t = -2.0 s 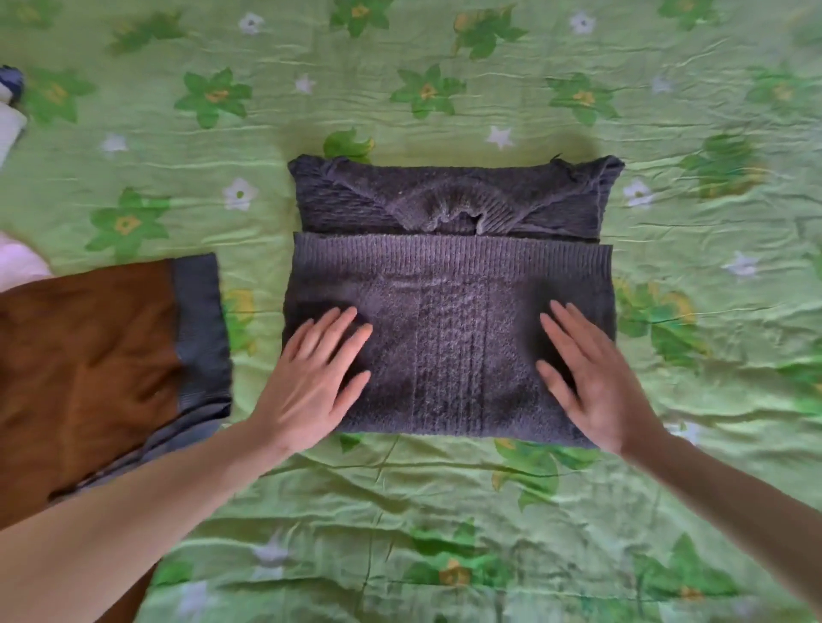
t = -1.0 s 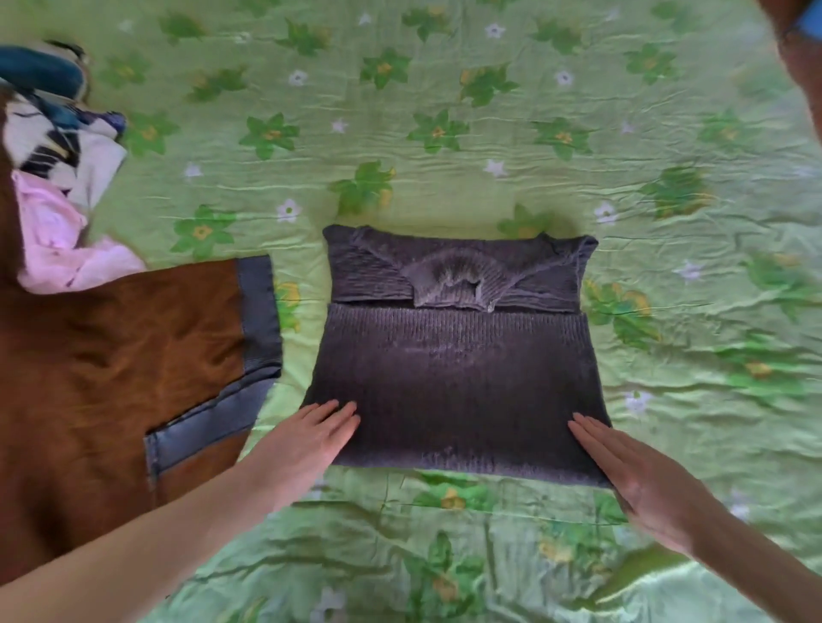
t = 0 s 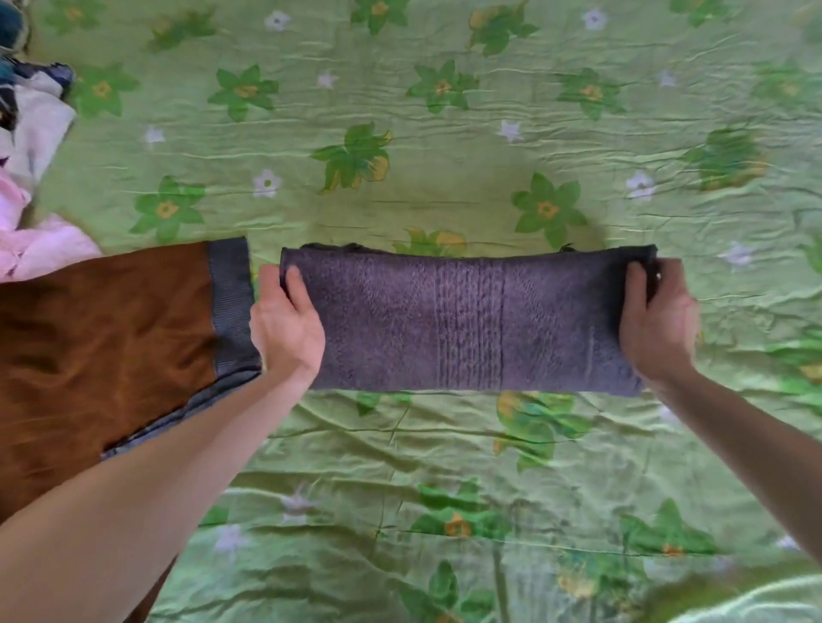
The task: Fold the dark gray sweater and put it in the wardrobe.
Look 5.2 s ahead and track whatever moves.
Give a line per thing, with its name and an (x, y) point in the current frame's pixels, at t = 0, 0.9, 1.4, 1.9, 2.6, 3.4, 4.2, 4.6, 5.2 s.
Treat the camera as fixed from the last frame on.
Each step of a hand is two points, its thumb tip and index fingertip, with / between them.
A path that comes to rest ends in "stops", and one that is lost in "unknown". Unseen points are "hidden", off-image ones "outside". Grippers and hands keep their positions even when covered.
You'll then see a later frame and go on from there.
dark gray knit sweater: (470, 321) (464, 307) (466, 307) (466, 306) (465, 310) (388, 289) (362, 296) (363, 295) (367, 293)
left hand: (283, 269)/(283, 285) (390, 293)/(371, 249) (459, 320)/(445, 274) (435, 303)/(416, 260) (499, 321)/(489, 272) (407, 243)/(418, 252) (347, 293)/(324, 247) (347, 280)/(312, 237) (333, 258)/(333, 263)
right hand: (639, 266)/(644, 272) (540, 291)/(559, 248) (575, 290)/(596, 255) (578, 290)/(599, 253) (576, 292)/(599, 288) (425, 242)/(427, 228) (363, 301)/(382, 254) (382, 283)/(390, 242) (393, 278)/(432, 271)

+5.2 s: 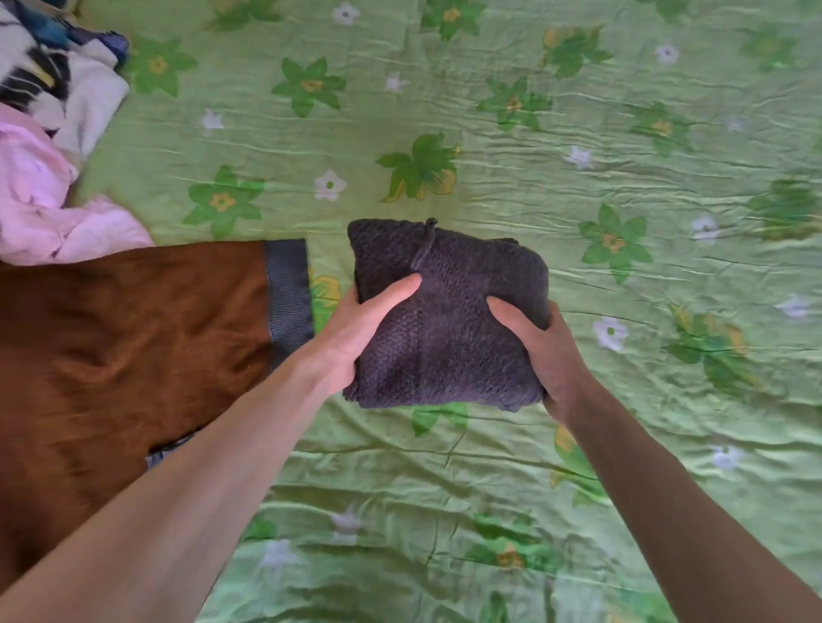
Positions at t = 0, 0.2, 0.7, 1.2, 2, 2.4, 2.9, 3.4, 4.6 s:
dark gray knit sweater: (448, 317) (512, 325) hidden hidden hidden hidden hidden hidden hidden
left hand: (425, 281)/(408, 281) (470, 266)/(443, 252) unknown
right hand: (487, 308)/(509, 299) (583, 316)/(586, 305) unknown

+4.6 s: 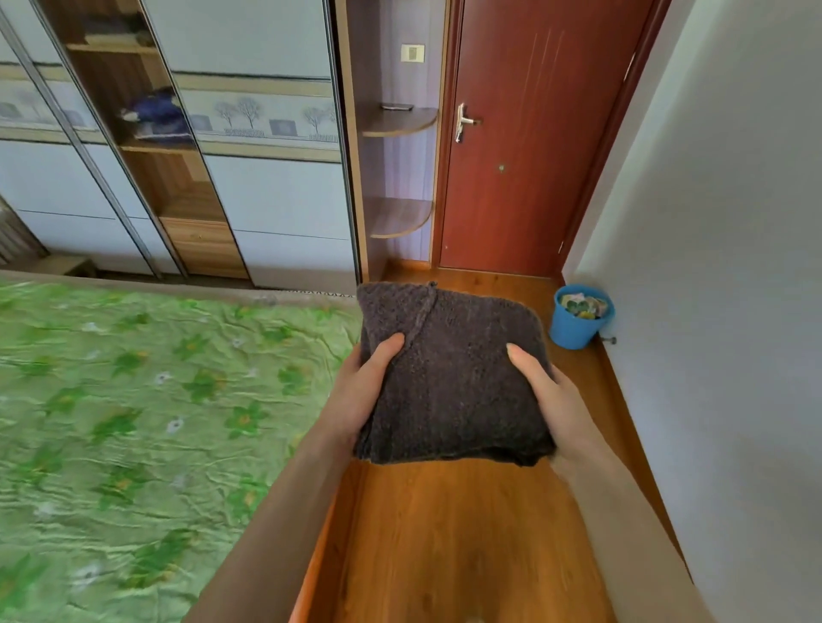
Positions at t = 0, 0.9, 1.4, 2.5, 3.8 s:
dark gray knit sweater: (453, 375) (441, 192) (400, 151) (308, 119) (159, 116)
left hand: (403, 335)/(398, 334) (413, 170)/(403, 185) (376, 133)/(368, 152) (288, 111)/(283, 122) (134, 106)/(129, 122)
right hand: (510, 348)/(511, 342) (467, 164)/(468, 182) (417, 125)/(419, 141) (312, 99)/(307, 110) (163, 97)/(162, 105)

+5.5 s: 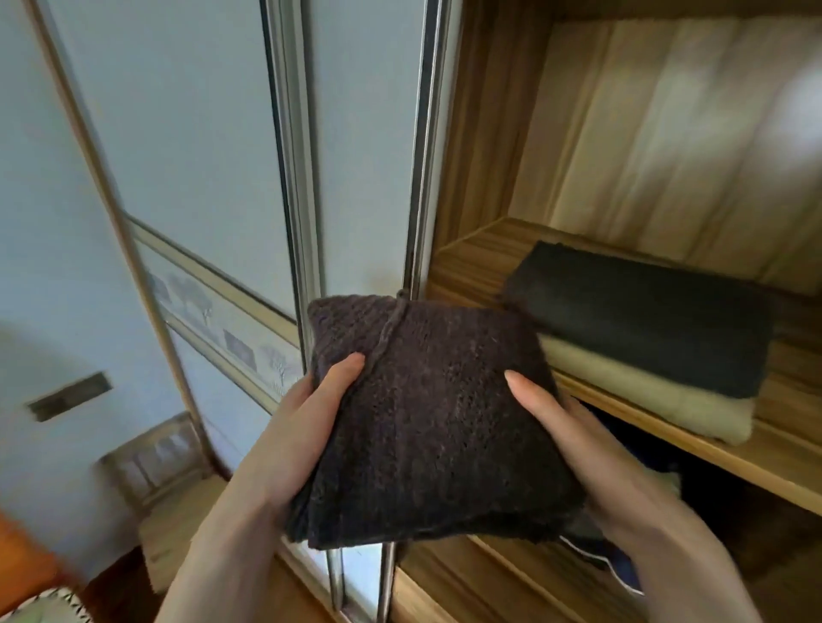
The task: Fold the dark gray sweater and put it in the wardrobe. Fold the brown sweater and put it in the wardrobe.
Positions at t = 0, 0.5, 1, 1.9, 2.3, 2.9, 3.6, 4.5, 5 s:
dark gray knit sweater: (433, 421) (528, 338) (648, 233) (648, 256) (647, 281) (639, 267) (639, 267) hidden hidden

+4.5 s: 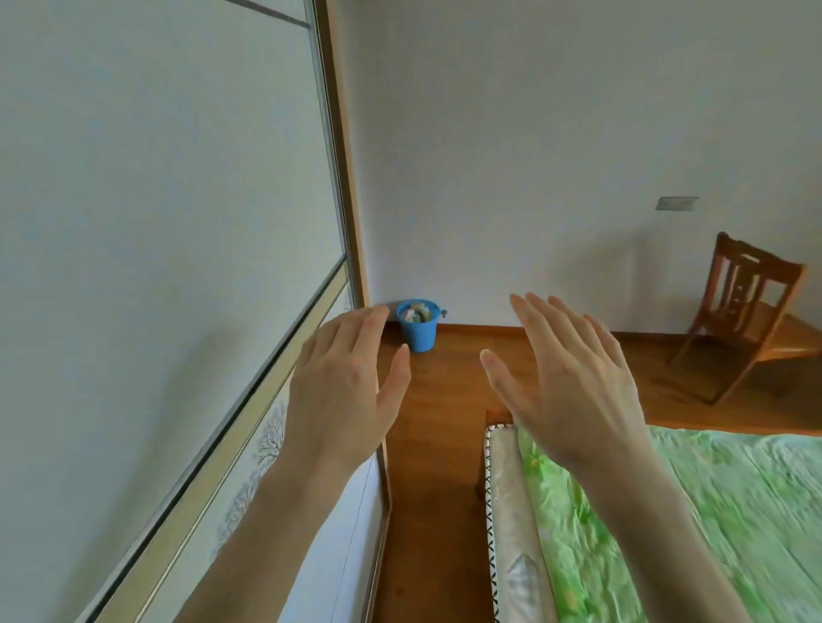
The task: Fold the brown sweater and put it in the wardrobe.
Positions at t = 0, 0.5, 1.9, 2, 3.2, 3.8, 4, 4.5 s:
left hand: (401, 348)/(383, 315) (454, 272)/(441, 257) (516, 184)/(514, 180) (523, 182)/(521, 178) (651, 176)/(661, 176) (786, 182)/(800, 181) outside outside
right hand: (493, 353)/(520, 302) (516, 283)/(539, 258) (543, 184)/(561, 179) (548, 181)/(567, 178) (663, 183)/(688, 180) (798, 187)/outside outside outside

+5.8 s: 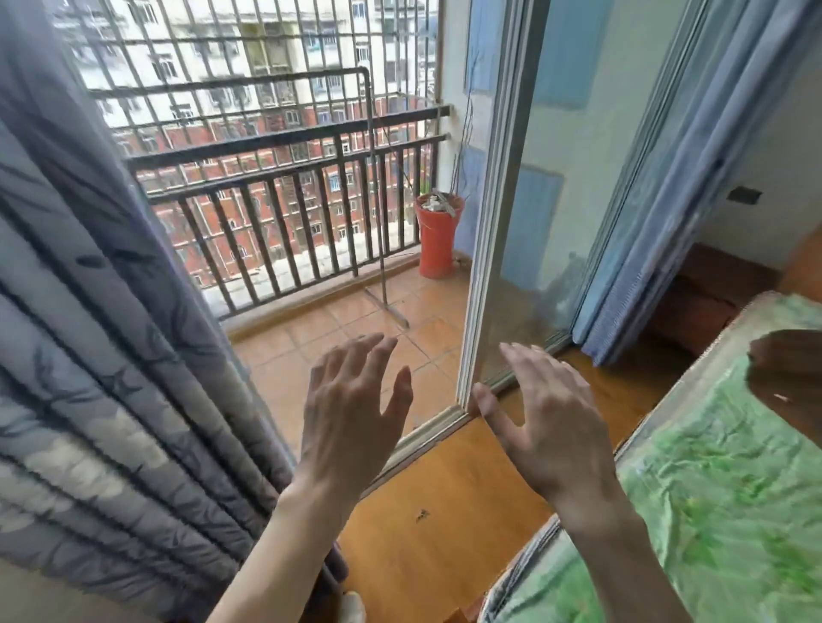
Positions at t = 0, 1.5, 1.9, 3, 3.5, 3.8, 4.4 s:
left hand: (400, 369)/(386, 341) (661, 201)/(665, 195) (715, 195)/(719, 192) outside outside outside outside
right hand: (480, 386)/(503, 348) (709, 225)/(743, 230) (758, 218)/(793, 222) outside outside outside outside

